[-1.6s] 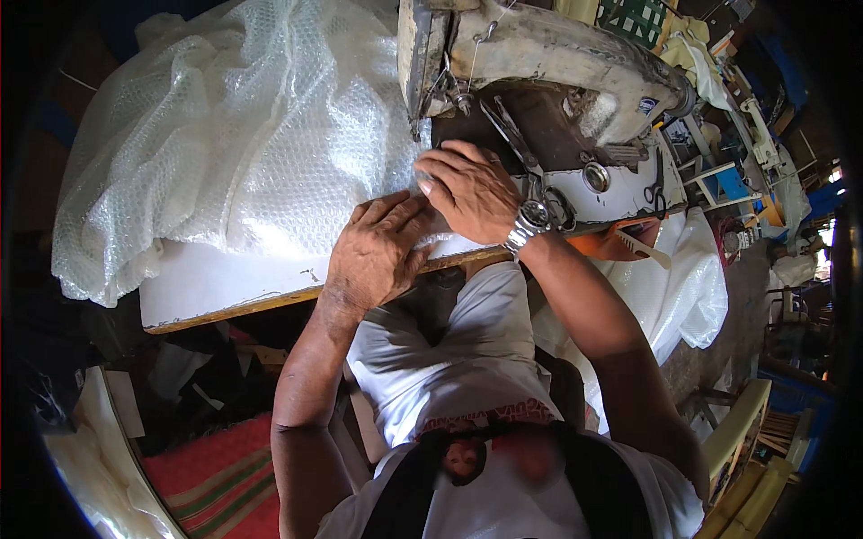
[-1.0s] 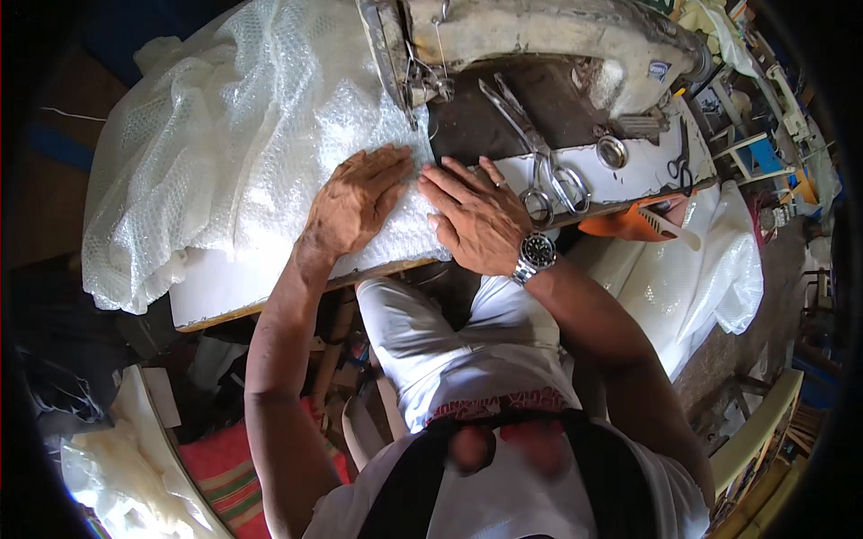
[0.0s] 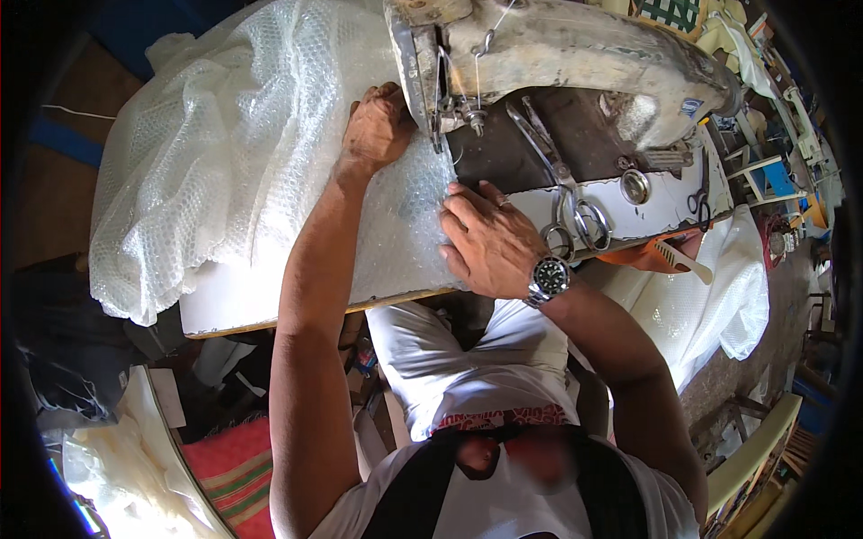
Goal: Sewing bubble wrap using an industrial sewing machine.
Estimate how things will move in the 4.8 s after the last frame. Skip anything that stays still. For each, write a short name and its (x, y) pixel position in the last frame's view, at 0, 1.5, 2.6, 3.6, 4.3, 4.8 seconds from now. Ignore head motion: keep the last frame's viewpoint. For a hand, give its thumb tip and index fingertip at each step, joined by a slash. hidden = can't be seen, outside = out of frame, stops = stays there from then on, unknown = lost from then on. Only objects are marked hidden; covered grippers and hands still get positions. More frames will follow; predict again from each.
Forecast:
large bubble wrap sheet: (270, 155) (249, 138) (201, 155) (204, 190) (216, 190) (205, 157)
sewing machine handwheel: (728, 92) (728, 92) (721, 82) (733, 97) (732, 88) (715, 78)
left hand: (411, 119)/(417, 102) (398, 69)/(402, 59) (389, 86)/(398, 74) (418, 162)/(411, 128) (411, 154)/(411, 134) (295, 162)/(300, 151)
right hand: (447, 251)/(447, 218) (440, 223)/(451, 171) (723, 59)/(724, 50) (745, 111)/(742, 110) (732, 68)/(729, 72) (710, 43)/(716, 57)

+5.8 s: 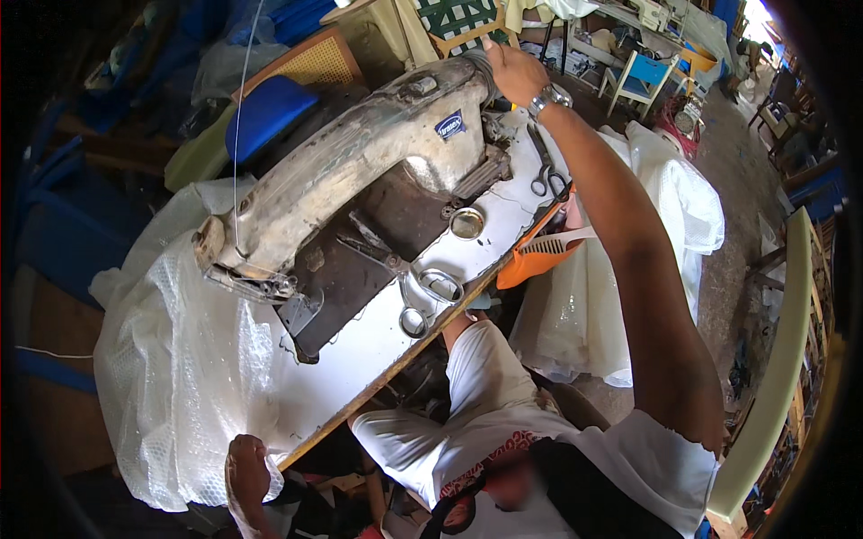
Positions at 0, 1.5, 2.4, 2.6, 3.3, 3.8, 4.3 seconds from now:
large bubble wrap sheet: (182, 357) (185, 413) (203, 394) stops
large silver shears: (399, 269) (405, 261) (429, 237) (449, 228) outside outside outside
left hand: (258, 454)/(257, 451) (189, 367)/(188, 359) (399, 397)/(391, 388) (463, 398)/(462, 392) outside (212, 530)/(210, 531) outside
right hand: (484, 40)/(490, 57) (436, 290)/(455, 268) (471, 249)/(477, 242) (500, 249)/(503, 248) (377, 460)/(355, 455) (433, 364)/(423, 355) (559, 171)/(577, 162)

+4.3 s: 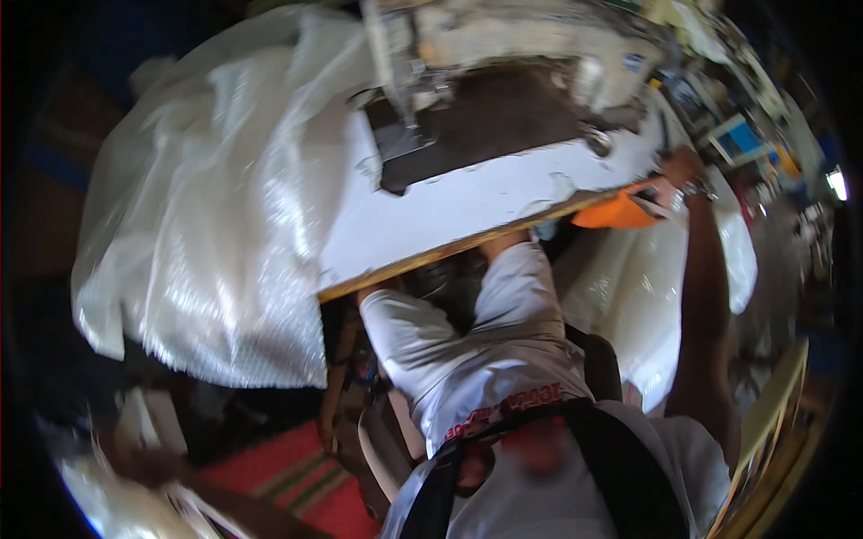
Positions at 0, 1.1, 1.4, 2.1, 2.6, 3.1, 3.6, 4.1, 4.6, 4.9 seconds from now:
large bubble wrap sheet: (216, 216) (200, 231) (212, 187) stops
large silver shears: (97, 438) (160, 484) (160, 484) (160, 484) (160, 484) (160, 484) (160, 484) hidden hidden hidden
black-handled scissors: (665, 146) (393, 255) (540, 212) (559, 143) stops
white sewing thread: hidden (428, 53) (420, 80) (407, 125) (424, 164) (422, 144) (413, 131) stops
left hand: (124, 389)/(105, 382) (312, 249)/(306, 246) (292, 224)/(281, 216) (381, 129)/(379, 123) (444, 246)/(437, 239) (367, 156)/(362, 151) (363, 155)/(359, 150) (351, 153)/(345, 153) (351, 152)/(347, 148) (366, 150)/(359, 147)
right hand: (659, 160)/(675, 162) (427, 287)/(428, 297) (549, 249)/(552, 238) (538, 202)/(532, 185) (417, 173)/(431, 168) (448, 145)/(450, 133) (417, 129)/(420, 124) (397, 136)/(403, 137) (404, 142)/(400, 142) (419, 132)/(421, 131)

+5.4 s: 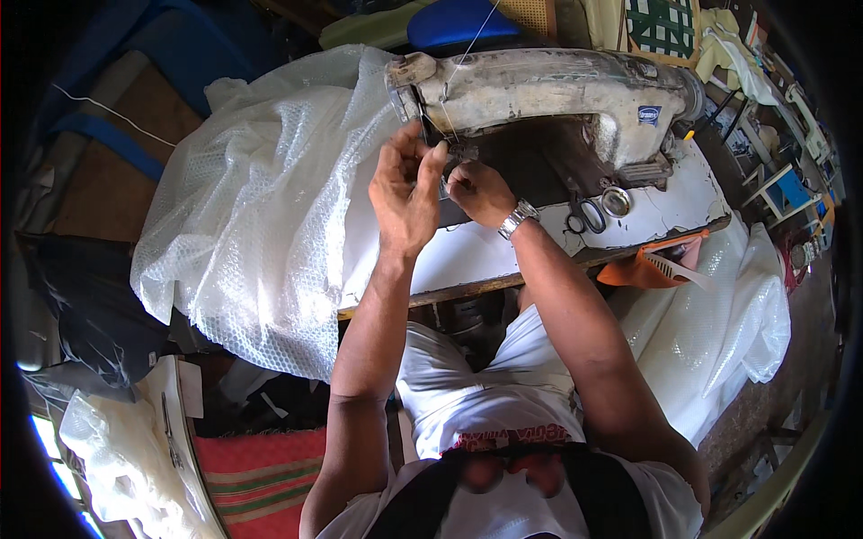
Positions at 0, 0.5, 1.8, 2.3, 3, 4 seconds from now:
white sewing thread: (448, 159) (435, 166) (431, 165) (441, 178) (455, 177) (445, 197)
left hand: (437, 151)/(420, 133) (420, 133)/(415, 140) (409, 152)/(393, 141) (401, 181)/(396, 180) (447, 172)/(429, 175) (461, 254)/(456, 247)

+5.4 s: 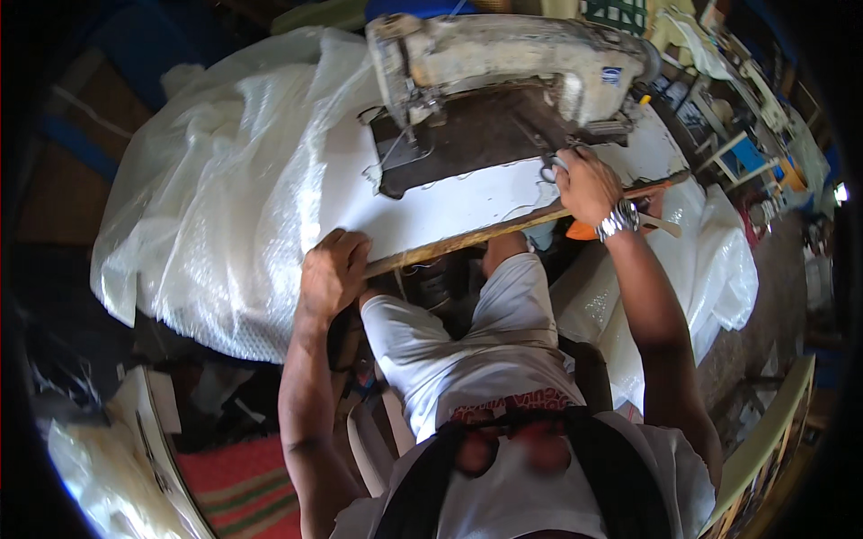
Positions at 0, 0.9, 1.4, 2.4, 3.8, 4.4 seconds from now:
black-handled scissors: (546, 151) (456, 305) (439, 288) (523, 161) stops
white sewing thread: (391, 168) (374, 189) (376, 179) (423, 176) (394, 177) (383, 187)
left hand: (365, 248)/(364, 244) (371, 248)/(369, 236) (368, 255)/(367, 242) (479, 268)/(479, 254) (386, 165)/(389, 159) (373, 157)/(370, 159)
right hand: (562, 171)/(566, 160) (505, 329)/(483, 342) (469, 311)/(465, 317) (538, 181)/(537, 166) (534, 172)/(539, 155) (535, 175)/(541, 156)

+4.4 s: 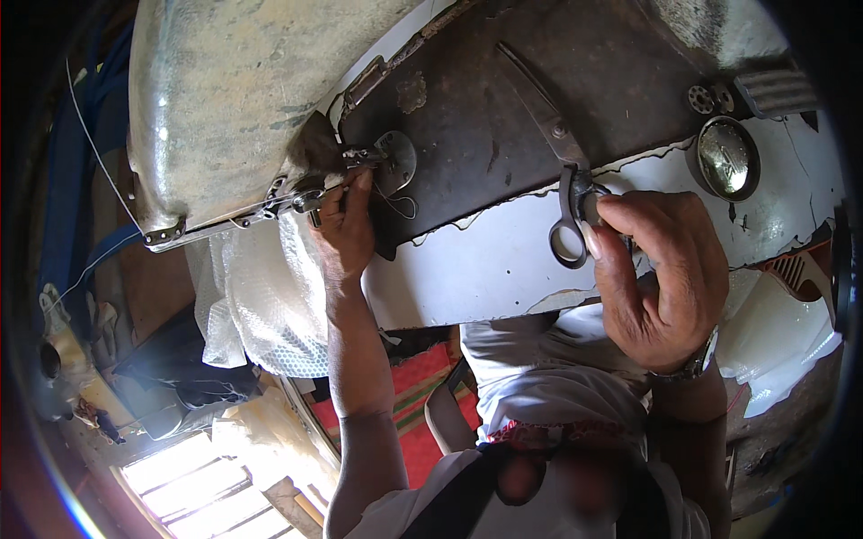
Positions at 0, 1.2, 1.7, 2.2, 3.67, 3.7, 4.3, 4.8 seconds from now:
white sewing thread: (395, 202) (421, 178) (435, 170) (434, 174) (432, 177) (431, 178) (433, 178) (437, 174)
left hand: (362, 175)/(367, 167) (385, 161)/(388, 155) (398, 148)/(407, 135) (400, 150)/(409, 143) (396, 153)/(408, 141) (395, 152)/(406, 141) (399, 153)/(409, 139) (402, 153)/(413, 137)
right hand: (599, 226)/(609, 195) (631, 186)/(640, 163) (670, 162)/(685, 138) (673, 166)/(691, 140) (677, 168)/(691, 143) (676, 168)/(690, 143) stops

